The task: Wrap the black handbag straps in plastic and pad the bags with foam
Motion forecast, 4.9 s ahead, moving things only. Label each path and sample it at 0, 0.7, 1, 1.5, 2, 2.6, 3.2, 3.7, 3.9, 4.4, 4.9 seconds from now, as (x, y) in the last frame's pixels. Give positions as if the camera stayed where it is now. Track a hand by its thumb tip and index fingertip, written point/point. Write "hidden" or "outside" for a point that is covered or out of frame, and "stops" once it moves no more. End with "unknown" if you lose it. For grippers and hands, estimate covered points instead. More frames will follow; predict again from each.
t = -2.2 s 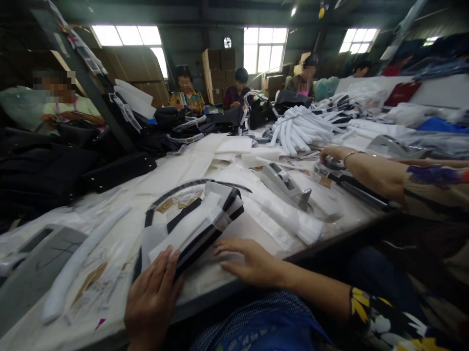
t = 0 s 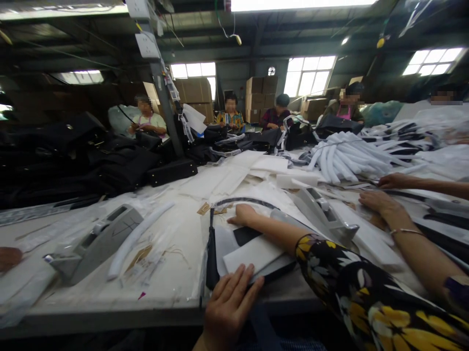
black handbag: (249, 249) (256, 251) (257, 251) (255, 240) (252, 243) (260, 247) (261, 249) (265, 243) (265, 241) stops
white foam pad: (253, 254) (265, 263) (266, 260) (255, 264) (252, 261) (267, 258) (269, 257) (277, 253) (276, 251) (279, 250) (275, 248)
translucent plastic strip: (226, 213) (222, 201) (223, 206) (237, 256) (240, 254) (243, 258) (244, 259) (246, 268) (242, 266) (244, 268) (243, 261)
left hand: (247, 291)/(262, 277) (258, 305)/(271, 289) (257, 301)/(270, 284) (257, 297)/(266, 283) (257, 299)/(266, 282) (250, 304)/(256, 293) (248, 303)/(256, 295) (247, 300)/(258, 293) (246, 302)/(258, 299) stops
right hand: (228, 216)/(232, 213) (222, 204)/(227, 195) (226, 209)/(224, 198) (257, 276)/(239, 251) (256, 267)/(241, 250) (271, 307)/(254, 304) (281, 349)/(264, 350) (240, 267)/(235, 246) (234, 266)/(229, 252) (243, 275)/(228, 255) (256, 295)/(237, 273)

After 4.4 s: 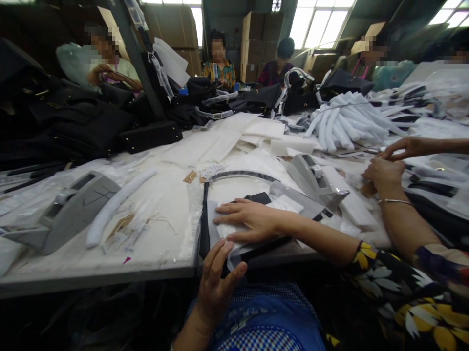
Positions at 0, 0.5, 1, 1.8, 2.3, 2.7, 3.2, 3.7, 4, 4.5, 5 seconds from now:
black handbag: (253, 210) (250, 208) (249, 211) (252, 213) (252, 215) (254, 217) (255, 215) (259, 214) (256, 213) (255, 216) (258, 218)
white foam pad: (267, 216) (264, 215) (256, 218) (258, 224) (259, 225) (259, 227) (260, 223) (262, 223) (262, 220) (261, 226) (261, 225)
translucent plastic strip: (231, 234) (230, 228) (230, 224) (229, 223) (231, 225) (235, 236) (238, 236) (241, 239) (235, 223) (232, 225) (235, 228)
left hand: (232, 263)/(243, 263) (232, 265)/(244, 263) (233, 262)/(237, 263) (239, 263)/(244, 252) (240, 263)/(245, 253) (241, 267)/(244, 253) (241, 284)/(255, 272) (245, 260)/(250, 243) (232, 261)/(246, 248) stops
right hand: (229, 241)/(214, 222) (241, 259)/(223, 239) (249, 260)/(237, 245) (253, 254)/(246, 232) (259, 249)/(241, 237) (259, 249)/(242, 236) (259, 249)/(241, 236) (259, 250)/(242, 238) (259, 250)/(243, 237) (248, 280)/(237, 280) (244, 290)/(238, 289)

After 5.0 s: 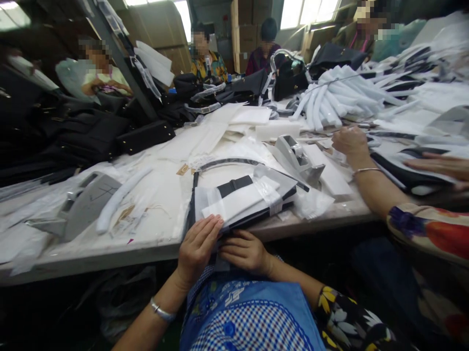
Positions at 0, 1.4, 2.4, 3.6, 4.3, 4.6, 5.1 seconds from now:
black handbag: (237, 197) (223, 192) (222, 189) (225, 195) (225, 195) (224, 196) (219, 192)
white foam pad: (239, 202) (231, 196) (229, 197) (230, 201) (229, 201) (229, 200) (221, 210)
translucent plastic strip: (216, 207) (210, 208) (214, 210) (211, 209) (211, 209) (211, 209) (208, 214)
left hand: (215, 235)/(223, 223) (209, 237)/(214, 228) (207, 236)/(218, 221) (210, 234)/(214, 219) (210, 235)/(214, 218) (209, 235)/(216, 220) (205, 234)/(215, 219)
right hand: (226, 256)/(221, 256) (218, 211)/(213, 216) (216, 207)/(205, 192) unknown

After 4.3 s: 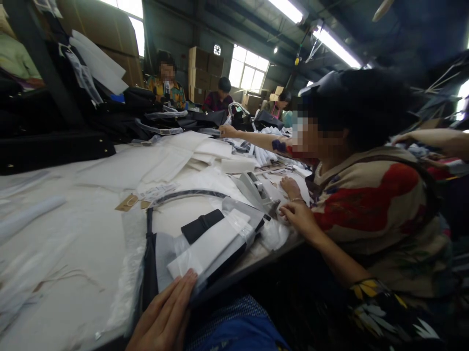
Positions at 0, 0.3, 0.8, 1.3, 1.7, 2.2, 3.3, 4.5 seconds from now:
black handbag: (204, 239) (205, 237) (203, 232) (205, 250) (203, 251) (205, 250) (201, 245) (182, 235)
white foam pad: (209, 246) (208, 244) (199, 260) (205, 256) (204, 253) (206, 256) (203, 251) (200, 243)
translucent plastic strip: (187, 261) (184, 261) (180, 268) hidden hidden hidden (183, 263) (166, 249)
right hand: (278, 207)/(280, 213) (258, 231)/(255, 233) (198, 265)/(162, 270) (194, 271)/(153, 283) (193, 265)/(148, 284) (191, 263)/(143, 275) (175, 255)/(165, 233) (237, 205)/(239, 187)

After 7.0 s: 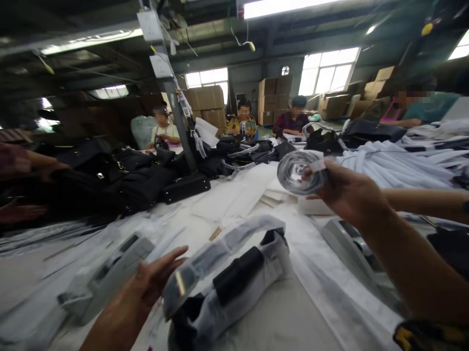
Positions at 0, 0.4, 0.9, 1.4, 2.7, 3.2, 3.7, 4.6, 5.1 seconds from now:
black handbag: (231, 288) (220, 310) (221, 326) (226, 316) hidden hidden (250, 283) (236, 313) (234, 322)
coiled strap in plastic: (301, 173) (263, 301) (223, 273) (218, 270) hidden hidden (234, 244) (243, 254) (252, 257)
brown paper strip: hidden hidden hidden hidden hidden hidden (351, 198) (289, 292) (279, 326)
left hand: (148, 260)/(177, 253) (204, 263)/(209, 272) (224, 269)/(216, 250) (220, 262)/(221, 261) unknown
right hand: (323, 158)/(308, 162) (274, 314)/(257, 279) (230, 297)/(230, 260) (229, 271)/(229, 258) (368, 200)/(369, 198) (377, 193)/(381, 191) (350, 186)/(346, 185) (262, 281)/(265, 278) (263, 299)/(240, 270)

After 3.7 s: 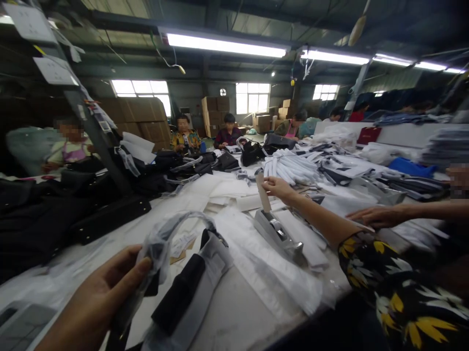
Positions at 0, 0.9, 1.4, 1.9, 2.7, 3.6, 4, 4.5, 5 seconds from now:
black handbag: (183, 292) (165, 330) (161, 340) (164, 333) (160, 341) (168, 335) (170, 334) (176, 326) (186, 297)
coiled strap in plastic: (152, 258) (157, 264) (165, 263) (166, 265) (165, 272) (171, 262) (167, 263) (167, 270) (170, 270)
brown paper strip: (263, 192) (205, 281) (182, 311) (168, 283) hidden hidden hidden hidden hidden
left hand: (155, 256)/(156, 249) (157, 265)/(165, 256) (160, 274)/(166, 251) (164, 276)/(174, 255) (160, 273)/(141, 232) (161, 283)/(159, 257) (154, 283)/(159, 259) (148, 284)/(151, 256) (157, 296)/(148, 259)
right hand: (260, 183)/(260, 183) (178, 281)/(188, 279) (160, 293)/(150, 280) (167, 285)/(165, 276) (164, 283)/(162, 272) (170, 276)/(165, 260) (164, 275)/(171, 272) (160, 279)/(170, 280) (167, 284)/(165, 282)

